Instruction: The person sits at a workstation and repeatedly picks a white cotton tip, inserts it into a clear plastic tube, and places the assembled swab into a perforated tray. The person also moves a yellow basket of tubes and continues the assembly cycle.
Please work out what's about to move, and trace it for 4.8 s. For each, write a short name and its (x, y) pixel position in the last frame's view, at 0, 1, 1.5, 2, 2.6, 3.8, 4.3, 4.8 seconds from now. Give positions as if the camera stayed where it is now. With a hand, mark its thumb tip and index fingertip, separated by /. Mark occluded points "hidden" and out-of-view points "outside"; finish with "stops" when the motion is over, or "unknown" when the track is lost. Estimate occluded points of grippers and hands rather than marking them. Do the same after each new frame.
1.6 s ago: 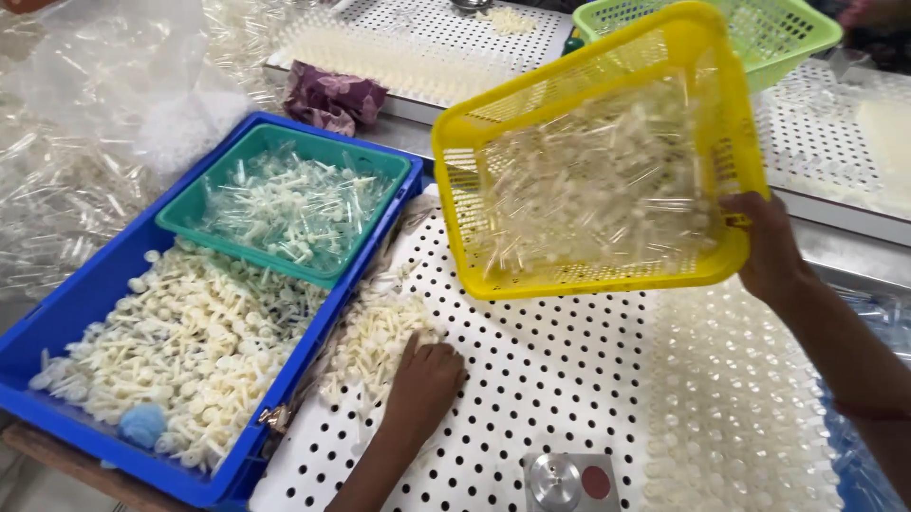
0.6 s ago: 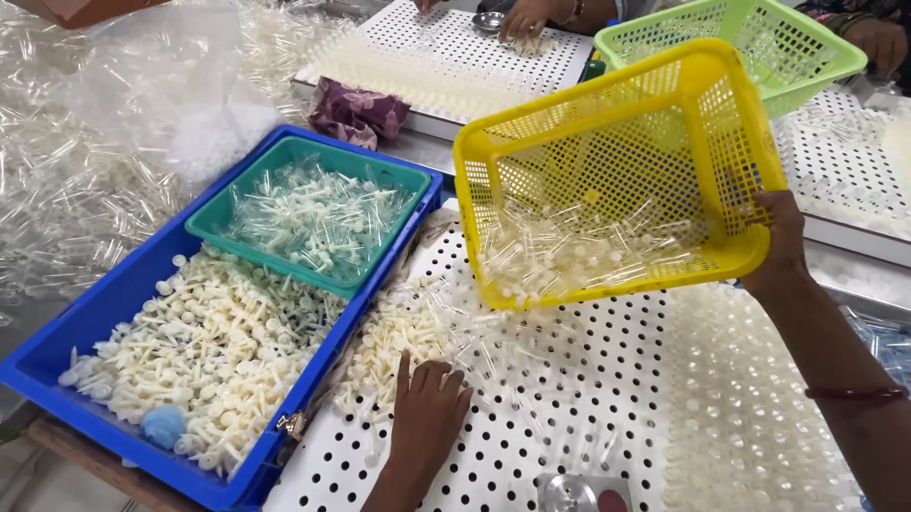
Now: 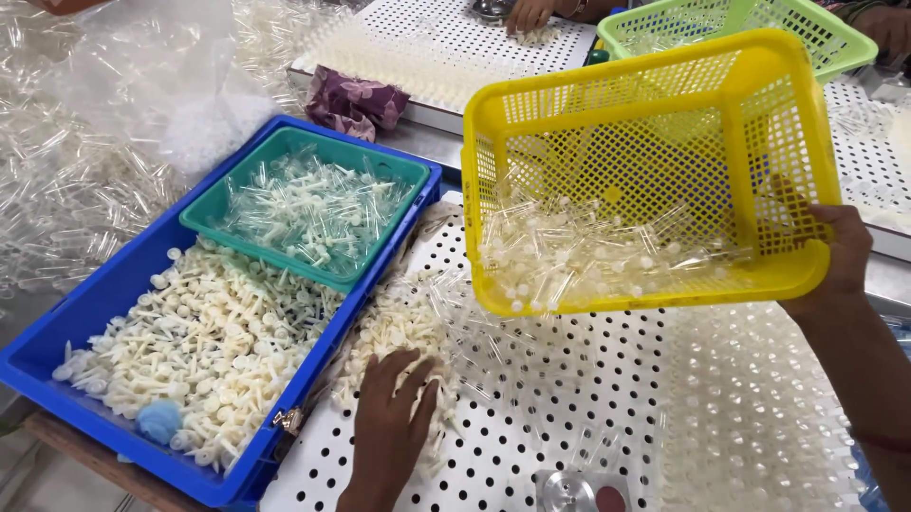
yellow plastic basket: (649, 178) outside (181, 175) (181, 175) (181, 175) hidden hidden hidden
clear plastic tube: hidden hidden hidden hidden hidden (624, 484) (624, 496) outside
white swab tip: hidden hidden hidden hidden hidden (507, 504) outside outside
left hand: (432, 388)/(428, 363) outside (86, 375)/(82, 343) unknown
right hand: (821, 209)/(782, 190) (642, 334)/(601, 323) (654, 367)/(643, 349) (610, 268)/(603, 248) (530, 253)/(528, 241) (638, 511)/(619, 472) outside/(616, 481) outside/(644, 505)

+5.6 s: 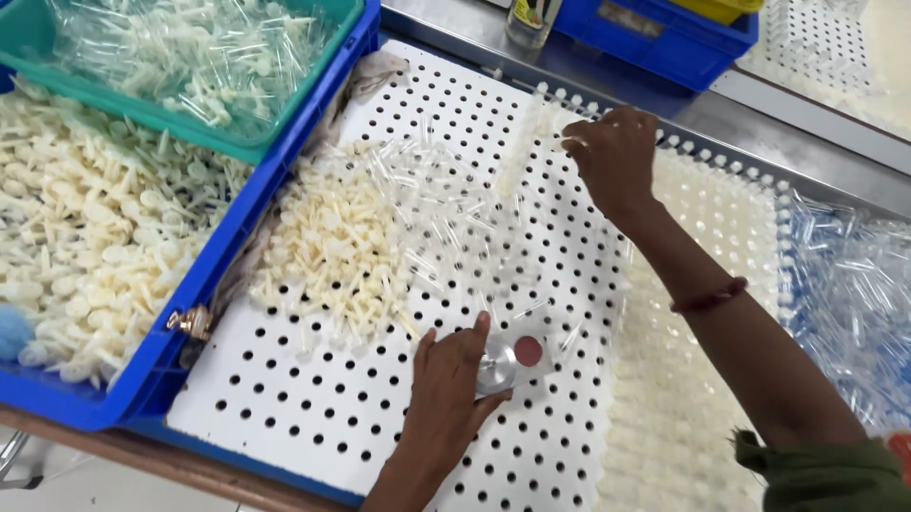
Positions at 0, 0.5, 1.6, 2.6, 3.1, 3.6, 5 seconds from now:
clear plastic tube: hidden hidden (561, 332) (559, 390) hidden hidden hidden
white swab tip: hidden hidden (414, 394) (524, 401) hidden hidden hidden
white swab tip: hidden hidden hidden hidden (431, 333) (428, 343) (503, 378)
left hand: (509, 404)/(486, 317) (430, 353)/(423, 337) (404, 439)/(416, 392) (513, 415)/(509, 389) (426, 379)/(441, 338) (418, 382)/(432, 346) (495, 407)/(501, 381)
right hand: (566, 143)/(568, 132) (547, 164)/(551, 155) (571, 343)/(562, 318) (563, 402)/(562, 378) unknown

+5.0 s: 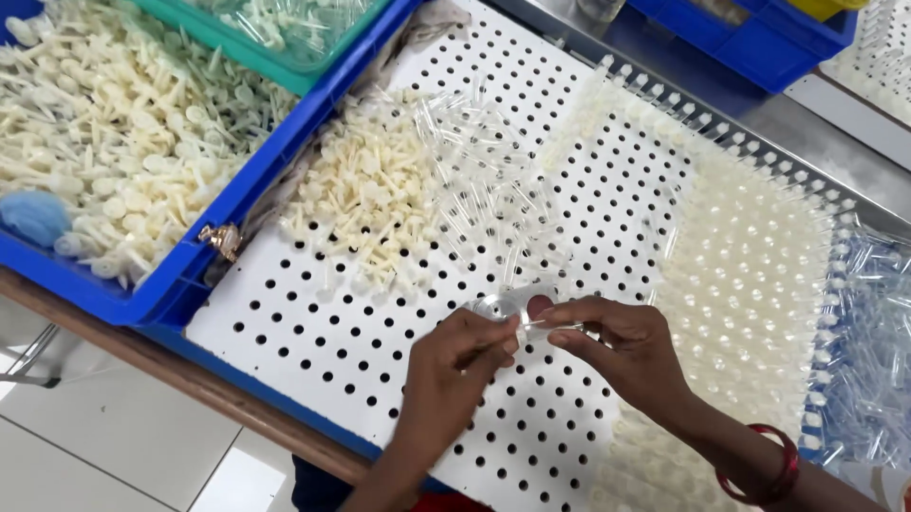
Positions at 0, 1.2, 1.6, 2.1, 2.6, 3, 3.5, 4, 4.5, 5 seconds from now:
clear plastic tube: hidden (577, 216) (560, 295) (566, 304) (537, 285) hidden hidden hidden hidden hidden
white swab tip: hidden (408, 283) (427, 288) (489, 325) (510, 293) hidden hidden hidden hidden hidden
clear plastic tube: hidden hidden hidden hidden hidden hidden (523, 95) (565, 288) (575, 292) (568, 303)
white swab tip: hidden hidden hidden hidden hidden hidden hidden (430, 338) (506, 339) (537, 304)
left hand: (508, 351)/(519, 327) (401, 331)/(422, 270) (414, 330)/(429, 281) (485, 346)/(486, 317) (496, 321)/(505, 307) (420, 306)/(422, 272) (395, 368)/(400, 311) (426, 363)/(431, 340) (498, 361)/(505, 340) (527, 326)/(534, 302)
right hand: (559, 339)/(552, 320) (571, 220)/(569, 203) (573, 307)/(560, 281) (576, 319)/(564, 299) (555, 282)/(559, 288) (581, 142)/(591, 123) (527, 114)/(524, 64) (565, 304)/(554, 275) (575, 309)/(565, 284) (572, 313)/(561, 293)

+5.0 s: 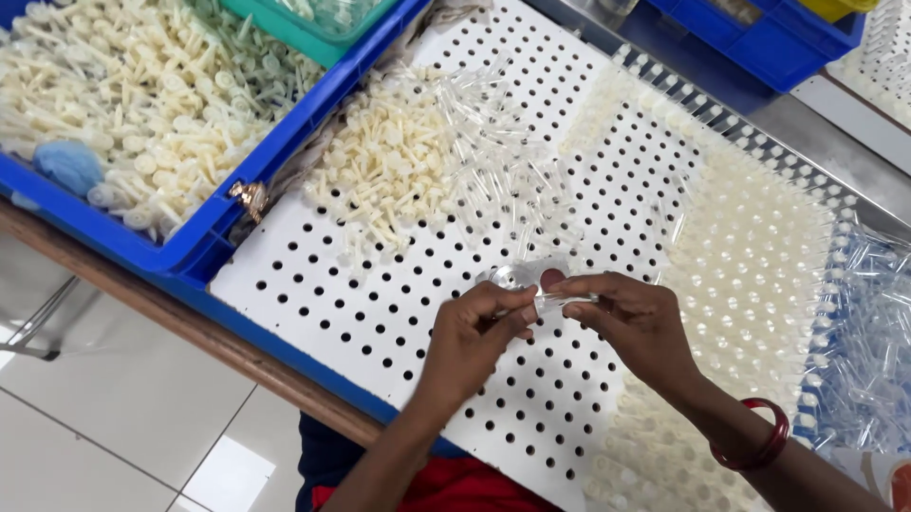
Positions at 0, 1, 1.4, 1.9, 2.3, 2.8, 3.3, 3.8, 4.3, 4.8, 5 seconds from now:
clear plastic tube: hidden hidden (577, 232) (561, 284) (557, 312) (553, 287) (647, 98) hidden hidden hidden hidden
white swab tip: hidden hidden hidden (460, 326) (524, 321) (530, 290) (657, 101) hidden hidden hidden hidden
clear plastic tube: hidden hidden hidden hidden hidden hidden hidden (608, 273) (578, 280) (564, 332) (633, 214)
white swab tip: hidden hidden hidden hidden hidden hidden hidden (397, 330) (496, 322) (537, 331) (646, 217)
left hand: (528, 320)/(536, 297) (410, 301)/(416, 261) (418, 290)/(422, 258) (462, 345)/(455, 333) (515, 339)/(514, 312) (523, 318)/(526, 291) (406, 312)/(402, 267) (434, 322)/(400, 314) (485, 335)/(491, 317) (523, 336)/(533, 318) (486, 305)/(465, 256)
right hand: (572, 308)/(562, 289) (605, 153)/(607, 134) (572, 239)/(575, 223) (557, 299)/(552, 268) (579, 315)/(566, 299) (565, 292)/(565, 275) (638, 105)/(647, 91) (602, 290)/(597, 259) (575, 296)/(571, 273) (562, 338)/(565, 316) (604, 220)/(609, 204)

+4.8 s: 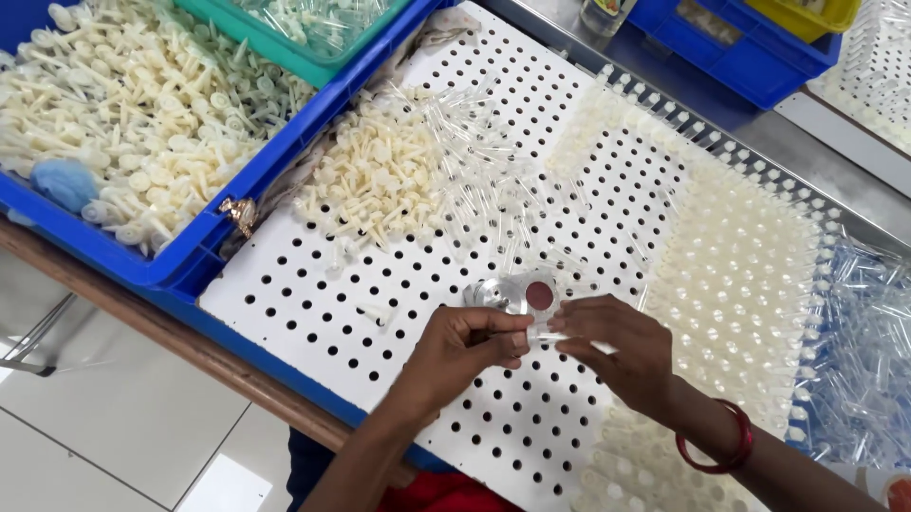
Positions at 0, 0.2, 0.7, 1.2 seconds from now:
clear plastic tube: (558, 336) (626, 220) (614, 104) hidden
white swab tip: (532, 336) (638, 223) (617, 101) hidden
left hand: (518, 340)/(528, 322) (481, 310)/(460, 262) (390, 346)/(401, 286) (435, 314)/(407, 312)
right hand: (557, 342)/(559, 320) (598, 226)/(602, 211) (599, 112)/(608, 105) (579, 232)/(582, 224)

